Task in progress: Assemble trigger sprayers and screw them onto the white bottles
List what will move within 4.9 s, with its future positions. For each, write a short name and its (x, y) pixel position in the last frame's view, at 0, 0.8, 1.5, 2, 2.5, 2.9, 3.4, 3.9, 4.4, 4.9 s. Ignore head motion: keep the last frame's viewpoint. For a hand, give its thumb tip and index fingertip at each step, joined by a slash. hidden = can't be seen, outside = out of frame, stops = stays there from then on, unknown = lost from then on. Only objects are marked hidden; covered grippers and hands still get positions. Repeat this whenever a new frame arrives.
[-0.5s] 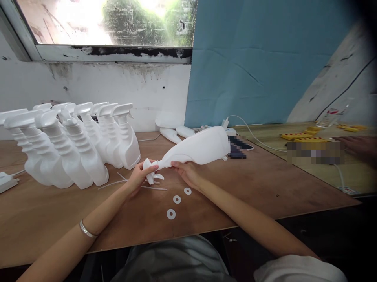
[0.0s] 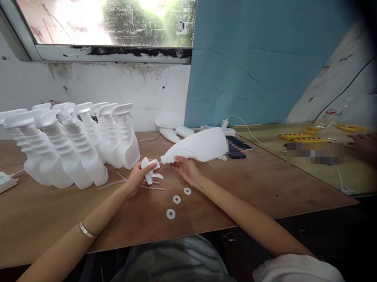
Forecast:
white plastic bottle: (199, 147) (197, 143) (193, 149) (200, 140) (211, 132) (210, 132) (198, 146) (194, 147) (192, 148) (176, 136)
left hand: (156, 163)/(156, 163) (158, 166)/(156, 167) (162, 173)/(156, 165) (159, 166)/(155, 167) (160, 172)/(156, 169) (161, 173)/(156, 170) (160, 167)/(159, 170) (162, 174)/(156, 168) (160, 176)/(157, 170) (150, 162)/(152, 165)
right hand: (176, 157)/(176, 155) (176, 158)/(177, 153) (170, 164)/(169, 159) (199, 138)/(195, 139) (217, 134)/(209, 134) (216, 135)/(208, 135) (171, 166)/(171, 163) (169, 165)/(169, 165) (171, 165)/(169, 166) (173, 163)/(172, 153)

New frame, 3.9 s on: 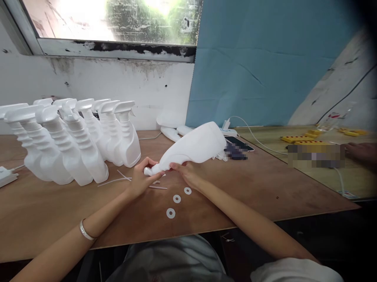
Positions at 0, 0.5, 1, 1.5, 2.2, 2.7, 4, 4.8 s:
white plastic bottle: (196, 146) (194, 148) (178, 135) (187, 141) (188, 144) (189, 142) hidden (226, 130)
left hand: (163, 173)/(157, 167) (161, 175)/(158, 169) (151, 160)/(153, 163) (162, 170)/(155, 165) (160, 169)/(152, 163) (158, 164)/(156, 169) (161, 169)/(156, 164) (157, 174)/(158, 170)
right hand: (170, 165)/(171, 164) (172, 164)/(170, 165) (174, 162)/(174, 153) (180, 154)/(180, 146) (179, 156)/(177, 148) (181, 153)/(180, 145) unknown

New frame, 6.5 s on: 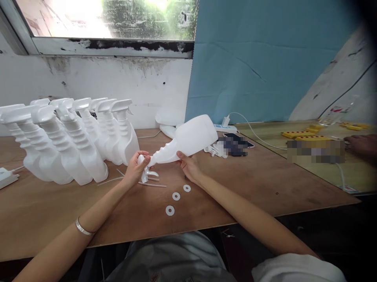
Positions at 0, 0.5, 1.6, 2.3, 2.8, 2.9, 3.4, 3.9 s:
left hand: (150, 155)/(148, 156) (151, 157)/(148, 153) (156, 162)/(149, 153) (151, 155)/(154, 156) (149, 154)/(158, 162) (148, 154)/(158, 164) (154, 158)/(158, 163) (157, 162)/(157, 163)
right hand: (178, 152)/(180, 142) (179, 152)/(179, 143) (177, 153)/(177, 146) (178, 152)/(178, 146) (177, 152)/(178, 146) (178, 152)/(177, 145) (178, 152)/(178, 146) (178, 150)/(177, 149)

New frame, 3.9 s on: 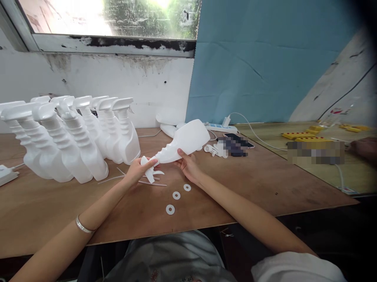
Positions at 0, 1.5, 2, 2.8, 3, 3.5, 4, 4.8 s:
white plastic bottle: (186, 141) (175, 165) (183, 143) (145, 140) (137, 139) (137, 136) (139, 133) (140, 134)
white trigger sprayer with dip tube: (149, 168) (193, 147) (194, 122) (142, 105) (133, 104) (133, 103) stops
left hand: (158, 161)/(158, 162) (165, 165)/(171, 176) (148, 154)/(147, 152) (131, 147)/(112, 138) (131, 149)/(113, 141) (137, 152)/(119, 145) (137, 154)/(127, 144) (145, 158)/(147, 155)
right hand: (179, 149)/(178, 149) (170, 169)/(177, 155) (177, 145)/(189, 131) (143, 140)/(151, 129) (139, 139)/(146, 130) (144, 135)/(147, 130) (144, 134)/(147, 131) (190, 147)/(192, 139)

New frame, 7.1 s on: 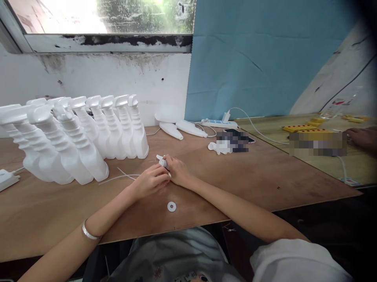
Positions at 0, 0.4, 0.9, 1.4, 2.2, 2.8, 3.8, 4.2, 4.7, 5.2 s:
white trigger sprayer head: (162, 161) (164, 166) (165, 166) (164, 164) (161, 166) (160, 165) (160, 165) (157, 167) stops
white ring gasket: (169, 175) (161, 164) (161, 163) (162, 163) (161, 163) stops
left hand: (168, 180)/(170, 182) (159, 169)/(162, 168) (160, 167)/(160, 168) (158, 168)/(161, 166) (158, 169)/(159, 168) (159, 168)/(159, 168) (159, 169)/(158, 169) (160, 169)/(157, 170) (158, 169)/(157, 169) (157, 170)/(157, 167)
right hand: (163, 170)/(164, 162) (160, 170)/(160, 163) (161, 169)/(160, 163) (161, 169)/(161, 160) (161, 169)/(162, 165) (161, 168)/(164, 167) (161, 169)/(163, 168) (162, 169)/(161, 169) (161, 170)/(159, 171) (160, 171)/(161, 163)

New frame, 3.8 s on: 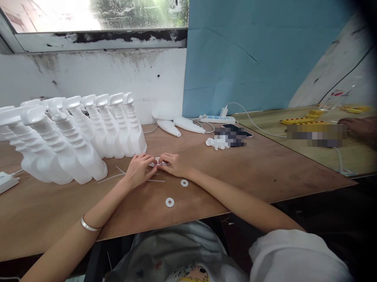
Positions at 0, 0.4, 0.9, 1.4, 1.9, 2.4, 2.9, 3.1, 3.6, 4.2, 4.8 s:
thin white dip tube: (140, 179) (140, 179) (140, 179) (140, 179) (140, 179) (140, 179) (150, 163) (163, 153) (181, 140) (178, 131) (178, 129)
left hand: (156, 166)/(156, 166) (158, 166)/(155, 167) (155, 166)/(154, 167) (155, 167)/(155, 164) (154, 169)/(157, 164) (154, 165)/(155, 160) (154, 163)/(157, 156) (156, 166)/(157, 156) (156, 164)/(159, 159) stops
right hand: (159, 166)/(160, 165) (160, 166)/(159, 166) (159, 167)/(157, 168) (158, 168)/(159, 160) (157, 169)/(157, 158) (152, 185)/(157, 178) (167, 156)/(166, 159) (177, 142)/(174, 146) (184, 132)/(183, 138) (162, 154)/(164, 154) (160, 155)/(162, 155)

